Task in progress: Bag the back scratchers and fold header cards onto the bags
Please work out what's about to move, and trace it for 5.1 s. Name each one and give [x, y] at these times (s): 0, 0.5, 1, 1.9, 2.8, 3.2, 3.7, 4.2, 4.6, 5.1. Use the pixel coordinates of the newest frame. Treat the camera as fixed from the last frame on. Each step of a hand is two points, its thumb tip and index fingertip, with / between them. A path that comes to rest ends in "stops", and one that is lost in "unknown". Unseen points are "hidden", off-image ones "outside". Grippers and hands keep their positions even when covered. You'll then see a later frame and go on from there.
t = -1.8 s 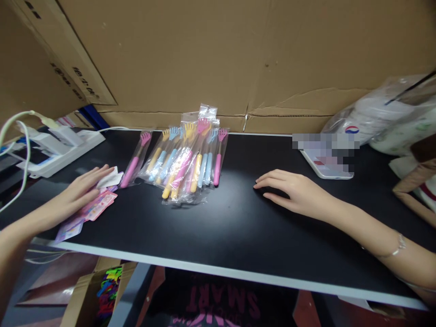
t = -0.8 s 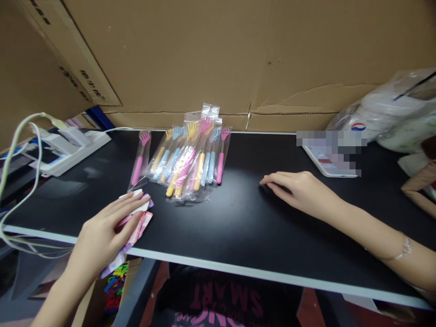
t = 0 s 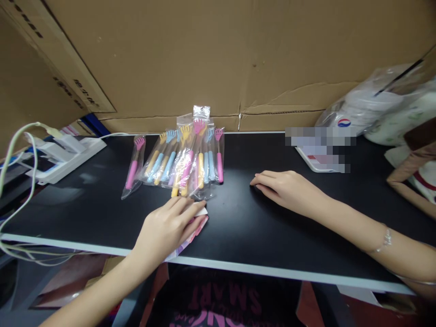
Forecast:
stack of pink and purple header cards: [193, 229] [237, 233] [263, 210] [258, 199] [258, 199] [258, 199] [258, 199] [255, 195] [228, 160] [209, 145]
pile of bagged back scratchers: [183, 160] [183, 160] [183, 160] [180, 160] [134, 160] [129, 157] [127, 160] stops
pink back scratcher in clear bag: [189, 155] [189, 155] [189, 155] [194, 142] [143, 146] [140, 142] [131, 153] stops
left hand: [203, 214]/[203, 204] [254, 223]/[256, 213] [285, 193]/[287, 196] [223, 167]/[226, 151] [170, 165]/[178, 152] [166, 163]/[174, 152] [236, 192]/[242, 174] [259, 209]/[271, 186] [229, 163]/[233, 151] [209, 145]/[209, 137]
right hand: [258, 184]/[254, 187] [259, 184]/[254, 187] [274, 153]/[270, 158] [271, 155]/[269, 160] [268, 161]/[263, 165] [266, 166]/[262, 170] [261, 175]/[255, 175] [267, 161]/[261, 168] [257, 175]/[248, 173] [257, 178]/[248, 174]

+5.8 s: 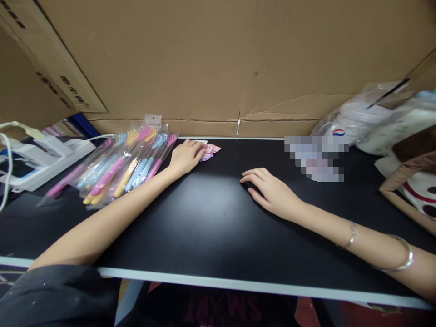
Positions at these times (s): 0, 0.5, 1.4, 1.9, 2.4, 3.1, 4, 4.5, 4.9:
stack of pink and purple header cards: [208, 151] [209, 151] [198, 150] stops
pink back scratcher in clear bag: [125, 158] [125, 158] [125, 156] [126, 156] [126, 150] [204, 163] [211, 176] [211, 189] [244, 201]
left hand: [205, 148]/[206, 149] [204, 151]/[206, 150] [173, 131]/[167, 128] [153, 144]/[131, 136] [140, 132]/[132, 128] [215, 162]/[213, 156] [216, 175]/[216, 169] [224, 175]/[228, 171] [236, 171]/[240, 167]
right hand: [250, 188]/[241, 185] [242, 188]/[233, 186] [242, 189]/[232, 186] [241, 189]/[233, 186] [244, 188]/[234, 188] [243, 190]/[234, 188] [242, 188]/[235, 187] [247, 182]/[236, 179] [249, 179]/[237, 167]

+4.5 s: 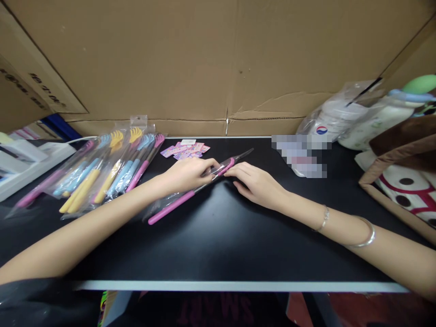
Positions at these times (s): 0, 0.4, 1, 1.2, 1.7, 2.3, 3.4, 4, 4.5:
pink back scratcher in clear bag: [198, 189] [230, 200] [232, 206] [231, 206] [231, 202] [230, 203] [227, 206] [230, 206] [232, 210]
left hand: [212, 174]/[216, 171] [224, 170]/[228, 166] [219, 172]/[211, 168] [219, 174]/[221, 165] [217, 173]/[226, 164] [217, 175]/[225, 164] [220, 175]/[227, 168] [221, 175]/[228, 169] [222, 176]/[230, 170]
right hand: [235, 180]/[224, 178] [237, 177]/[224, 166] [231, 182]/[223, 175] [231, 181]/[223, 173] [229, 215]/[219, 208] [240, 263]/[218, 211] [229, 197]/[226, 196] [228, 151]/[226, 150] [226, 153]/[226, 152]

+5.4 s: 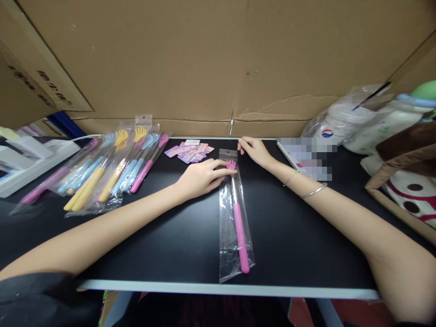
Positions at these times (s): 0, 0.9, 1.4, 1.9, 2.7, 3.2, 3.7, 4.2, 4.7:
pink back scratcher in clear bag: [236, 213] [236, 210] [236, 209] [233, 206] stops
left hand: [223, 176]/[234, 171] [221, 175]/[234, 170] [220, 176]/[234, 170] [219, 174]/[232, 169] [219, 175]/[232, 169] [219, 175]/[232, 169] [219, 175]/[233, 169] [221, 174]/[232, 166] [200, 154]/[203, 146]
right hand: [237, 138]/[239, 151] [233, 148]/[229, 152] [235, 151]/[230, 150] [235, 147]/[229, 149] [231, 152]/[232, 154] [232, 147]/[233, 150] [231, 153]/[229, 156] stops

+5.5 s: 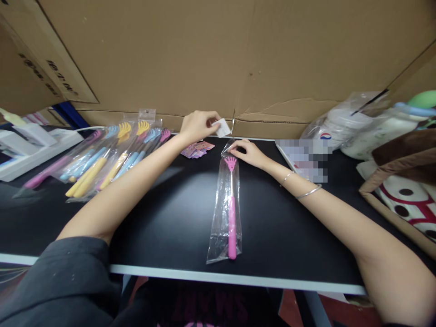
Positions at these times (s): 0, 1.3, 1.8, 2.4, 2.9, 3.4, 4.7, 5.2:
single white-backed header card: [221, 128] [238, 136] [241, 135] [238, 140] [237, 142] [236, 145] [233, 145] [231, 142]
left hand: [219, 125]/[218, 124] [231, 147]/[229, 147] [230, 146]/[230, 147] [229, 144]/[229, 145] [230, 144]/[230, 145] [230, 145]/[231, 145] [229, 145]/[232, 139] [227, 140]/[228, 135]
right hand: [229, 151]/[229, 153] [239, 136]/[234, 139] [240, 137]/[238, 140] [239, 140]/[237, 143] [237, 139]/[237, 145] [239, 140]/[240, 144] [237, 143]/[239, 141] [237, 142]/[236, 136]

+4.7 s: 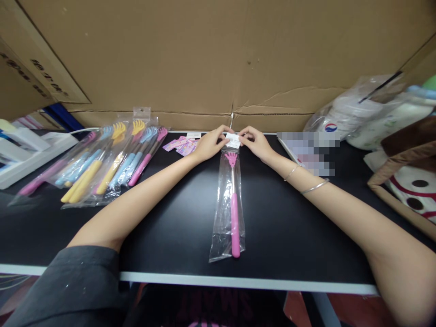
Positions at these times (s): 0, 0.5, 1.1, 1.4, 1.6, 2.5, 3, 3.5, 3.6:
left hand: [228, 141]/[232, 134] [226, 136]/[227, 131] [225, 134]/[225, 130] [225, 134]/[226, 131] [225, 135]/[226, 131] [226, 135]/[226, 135] [225, 135]/[227, 132] [224, 136]/[225, 121] [223, 136]/[225, 124]
right hand: [237, 138]/[239, 137] [237, 138]/[235, 131] [235, 141]/[235, 128] [235, 142]/[234, 129] [235, 142]/[234, 130] [234, 142]/[235, 137] [234, 142]/[235, 137] [235, 142]/[237, 126] [235, 142]/[237, 127]

